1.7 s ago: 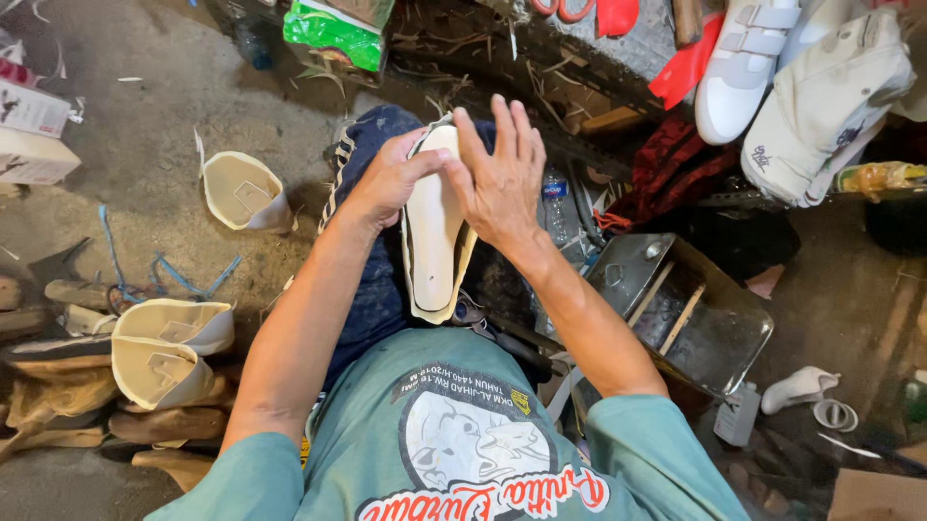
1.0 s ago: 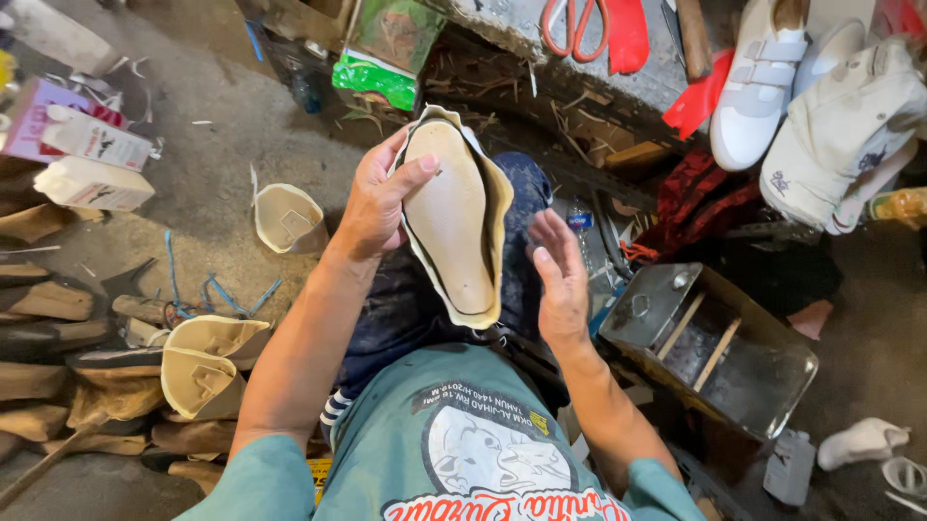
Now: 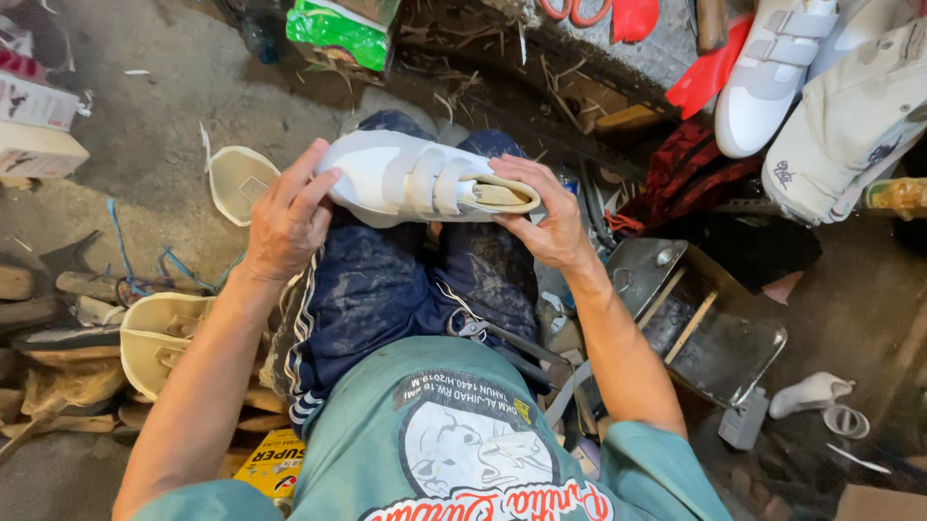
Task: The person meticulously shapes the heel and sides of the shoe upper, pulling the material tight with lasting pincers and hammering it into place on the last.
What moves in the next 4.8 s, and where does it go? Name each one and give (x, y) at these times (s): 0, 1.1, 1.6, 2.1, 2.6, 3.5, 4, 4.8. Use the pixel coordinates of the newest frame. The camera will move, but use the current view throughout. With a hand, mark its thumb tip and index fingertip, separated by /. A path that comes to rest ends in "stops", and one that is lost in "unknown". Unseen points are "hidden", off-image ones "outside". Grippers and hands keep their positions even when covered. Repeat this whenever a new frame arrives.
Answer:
white velcro shoe upper on a last: (423, 179) (417, 183) (416, 177) (417, 180) (409, 179) (420, 180) (411, 194) (409, 193)
left hand: (322, 187)/(338, 168) (312, 190)/(317, 192) (314, 177)/(318, 177) (323, 180)/(325, 181) (317, 175)/(318, 177) (318, 178)/(317, 181) (301, 187)/(295, 189) (299, 188)/(294, 192)
right hand: (488, 215)/(498, 177) (485, 209)/(503, 174) (490, 213)/(502, 178) (490, 213)/(500, 178) (492, 213)/(496, 179) (498, 219)/(524, 160) (562, 196)/(541, 183) (506, 235)/(527, 170)

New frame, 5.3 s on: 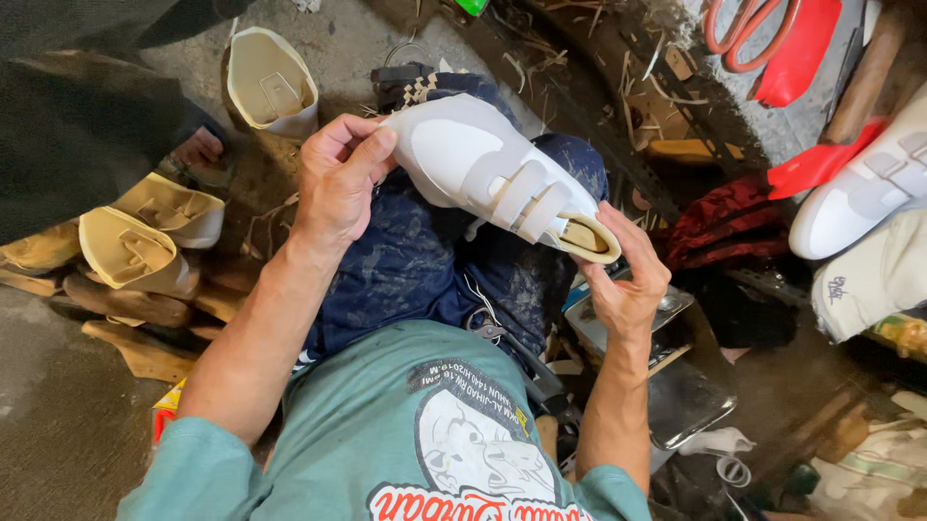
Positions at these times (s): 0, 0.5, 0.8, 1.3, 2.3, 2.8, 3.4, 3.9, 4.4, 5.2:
white velcro shoe upper on a last: (495, 177) (492, 173) (492, 174) (497, 173) (497, 170) (498, 177) (505, 175) (569, 235) (585, 328) (578, 363)
left hand: (392, 130)/(390, 130) (395, 130)/(392, 130) (397, 124)/(391, 125) (391, 121)/(391, 125) (379, 128)/(378, 125) (383, 129)/(379, 129) (393, 130)/(389, 132) (442, 212)/(436, 213) (590, 341)/(633, 257) (591, 382)/(614, 324)
right hand: (571, 249)/(600, 217) (569, 245)/(599, 214) (568, 245)/(597, 214) (572, 247)/(601, 215) (576, 242)/(601, 216) (589, 249)/(601, 220) (576, 253)/(621, 206) (469, 231)/(465, 194) (608, 320)/(631, 264) (676, 372)/(620, 292)

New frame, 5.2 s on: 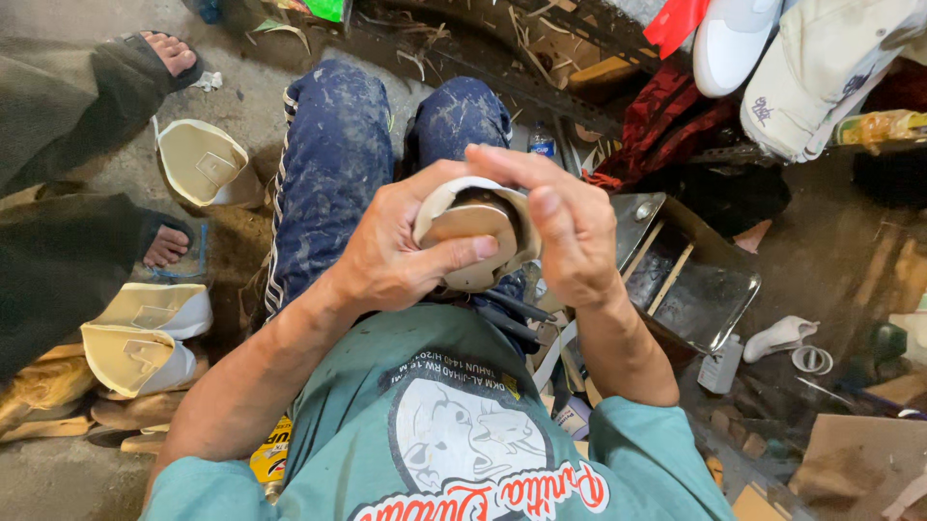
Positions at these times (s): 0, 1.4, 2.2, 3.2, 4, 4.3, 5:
white velcro shoe upper on a last: (472, 234) (293, 167) (368, 184) (357, 153) (365, 154) (383, 169) (380, 169)
dark metal lasting pincers: (507, 308) (507, 308) (493, 308) (480, 264) (490, 281) (512, 302) (507, 303)
left hand: (492, 247)/(495, 189) (237, 184)/(203, 94) (421, 243)/(424, 194) (408, 219)/(415, 154) (413, 220)/(434, 167) (424, 227)/(456, 187) (416, 224)/(458, 193)
right hand: (542, 192)/(485, 157) (502, 287)/(518, 271) (510, 355)/(468, 310) (472, 298)/(449, 281) (493, 323)/(457, 294) (514, 337)/(485, 322) (504, 336)/(513, 380)

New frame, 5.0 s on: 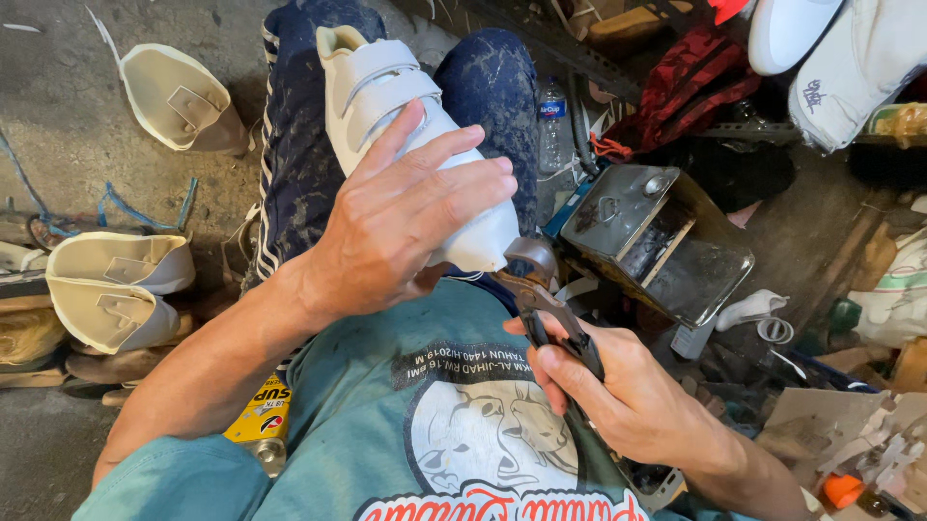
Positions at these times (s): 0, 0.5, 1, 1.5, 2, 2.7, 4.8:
white velcro shoe upper on a last: (414, 149) (405, 80) (393, 47) (444, 105) (466, 120) (469, 140) (429, 139)
dark metal lasting pincers: (542, 304) (507, 218) (491, 184) (507, 248) (509, 258) (512, 261) (480, 223)
left hand: (450, 214)/(506, 186) (449, 158)/(473, 73) (416, 135)/(458, 19) (466, 238)/(501, 108) (505, 203)/(518, 130) (507, 224)/(510, 154) (438, 72)/outside
right hand: (545, 347)/(546, 388) (502, 270)/(476, 247) (484, 217)/(469, 215) (502, 262)/(502, 286) (500, 272)/(487, 246) (519, 275)/(511, 239) unknown

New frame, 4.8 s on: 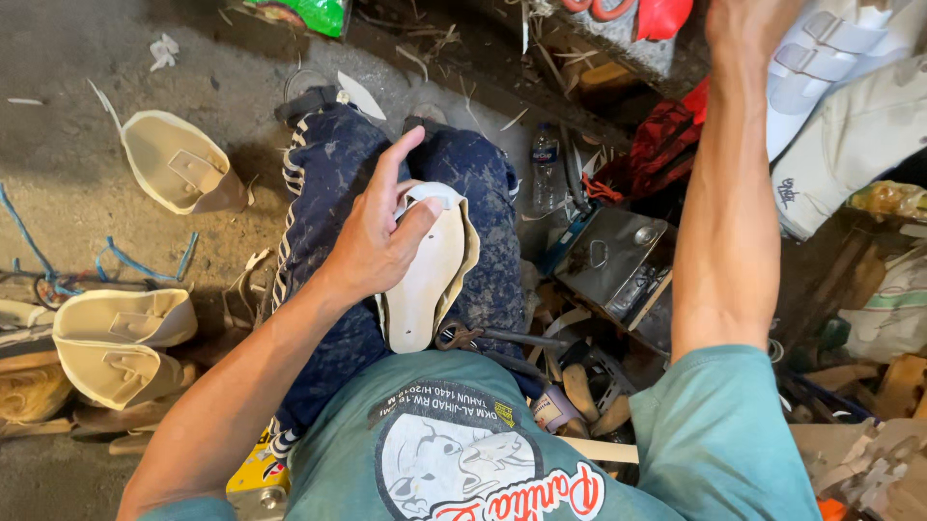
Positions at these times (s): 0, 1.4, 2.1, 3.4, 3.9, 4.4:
white velcro shoe upper on a last: (426, 268) (428, 277) (431, 269) (439, 264) (441, 263) (442, 255)
wooden-handled cobbler's hammer: hidden (529, 246) (507, 329) stops
red-handled scissors: (597, 9) (597, 9) (597, 9) outside outside outside
left hand: (435, 209)/(423, 135) (434, 234)/(443, 152) (450, 202)/(437, 141) (452, 202)/(446, 143) stops

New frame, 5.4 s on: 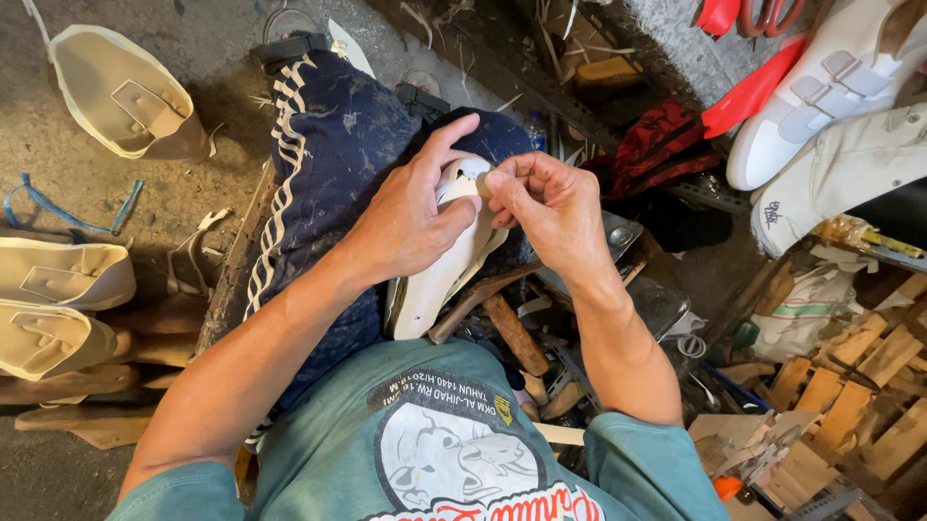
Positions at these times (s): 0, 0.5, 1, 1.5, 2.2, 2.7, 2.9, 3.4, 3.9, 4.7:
white velcro shoe upper on a last: (442, 249) (450, 253) (451, 260) (449, 256) (448, 266) (492, 307) (472, 251) (537, 261) (498, 307) (494, 351)
dark metal lasting pincers: (472, 328) (472, 328) (472, 328) (472, 328) (472, 328) (472, 328) (472, 328) (472, 328) (481, 330) (542, 419)
wooden-handled cobbler's hammer: (501, 314) (501, 314) (581, 292) (615, 264) (544, 222) (646, 145) (692, 110) (692, 110) (692, 110) hidden
left hand: (471, 208)/(477, 122) (473, 211)/(491, 152) (477, 209)/(497, 157) (477, 206)/(496, 157) (476, 204)/(493, 156) (419, 372)/(392, 296) (387, 337)/(390, 299) (548, 311)/(597, 213) (509, 338)/(522, 290) (525, 386)/(554, 373)
right hand: (491, 176)/(492, 182) (543, 219)/(543, 236) (558, 313)/(553, 307) (582, 273)/(583, 242) (525, 236)/(526, 218) (668, 38)/(690, 41) (639, 151)/(669, 104) (546, 296)/(596, 237) (502, 348)/(503, 329) (556, 456)/(554, 459)

